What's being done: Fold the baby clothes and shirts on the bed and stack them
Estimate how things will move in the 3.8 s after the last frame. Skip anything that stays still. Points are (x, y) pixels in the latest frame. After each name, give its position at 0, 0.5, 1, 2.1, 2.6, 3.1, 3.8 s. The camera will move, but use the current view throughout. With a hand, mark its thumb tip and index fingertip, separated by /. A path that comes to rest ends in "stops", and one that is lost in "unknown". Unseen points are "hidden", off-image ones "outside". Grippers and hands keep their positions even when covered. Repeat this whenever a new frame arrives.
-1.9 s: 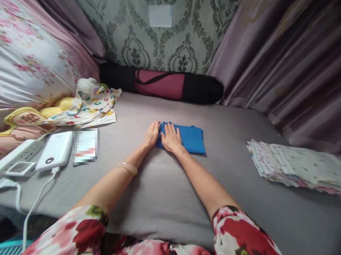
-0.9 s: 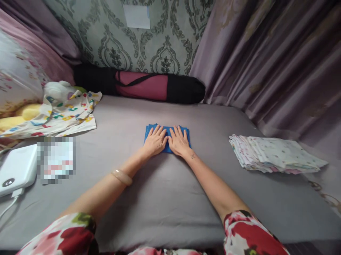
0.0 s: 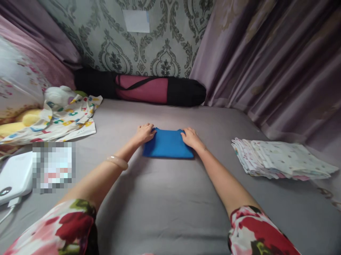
blue folded shirt: (168, 143) (169, 143) (172, 120) (168, 144) stops
left hand: (156, 131)/(155, 128) (156, 132)/(154, 131) (154, 116)/(157, 109) (166, 140)/(166, 132) (164, 139)/(161, 131) (157, 141)/(154, 132) (145, 133)/(147, 128)
right hand: (182, 133)/(181, 130) (184, 134)/(184, 134) (196, 123)/(191, 117) (168, 142)/(167, 132) (174, 139)/(176, 131) (182, 140)/(183, 132) (159, 141)/(161, 131)

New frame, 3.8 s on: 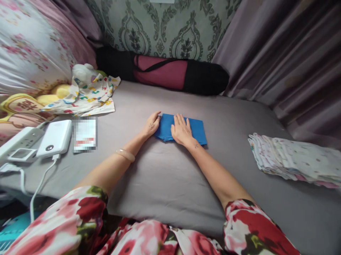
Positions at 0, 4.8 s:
right hand: (172, 126)/(174, 117) (200, 142)/(198, 137)

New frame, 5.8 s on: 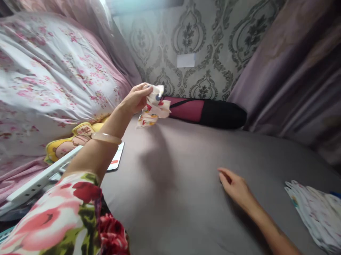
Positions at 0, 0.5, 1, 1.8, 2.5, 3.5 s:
white shirt with colorful letters: (153, 107) (203, 166) (226, 188) (223, 192) (224, 191) (228, 190)
left hand: (153, 87)/(151, 89) (206, 120)/(204, 118) (203, 155)/(201, 149) (206, 157)/(204, 155) (218, 149)/(217, 147) (220, 144)/(218, 153)
right hand: (221, 175)/(217, 170) (218, 162)/(211, 162) (251, 170)/(249, 181) (262, 182)/(265, 196) (238, 171)/(231, 173) (247, 167)/(237, 164)

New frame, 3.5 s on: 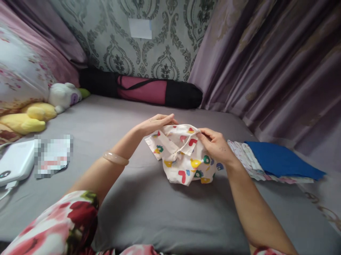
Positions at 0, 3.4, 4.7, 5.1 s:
white shirt with colorful letters: (184, 154) (170, 63) (161, 130) (132, 148)
left hand: (176, 118)/(177, 128) outside (118, 88)/(121, 87) unknown
right hand: (195, 133)/(190, 133) outside (188, 81)/(187, 84) unknown

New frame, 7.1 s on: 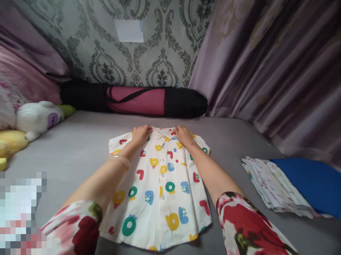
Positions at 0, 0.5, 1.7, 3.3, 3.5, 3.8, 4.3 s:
right hand: (175, 129)/(177, 131) (197, 139)/(201, 141) unknown

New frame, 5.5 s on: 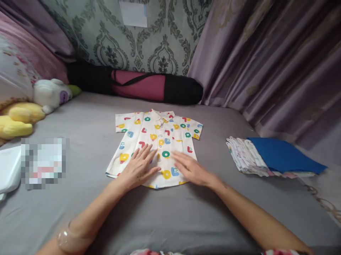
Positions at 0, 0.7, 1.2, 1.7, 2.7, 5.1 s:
left hand: (160, 168)/(158, 153) (158, 173)/(156, 154) (157, 171)/(157, 155) (136, 154)/(139, 151) (119, 155)/(116, 155) (204, 131)/(202, 131)
right hand: (175, 171)/(167, 163) (171, 120)/(172, 116) (175, 126)/(178, 121) (137, 139)/(136, 130) (130, 133)/(135, 124) (197, 158)/(196, 165)

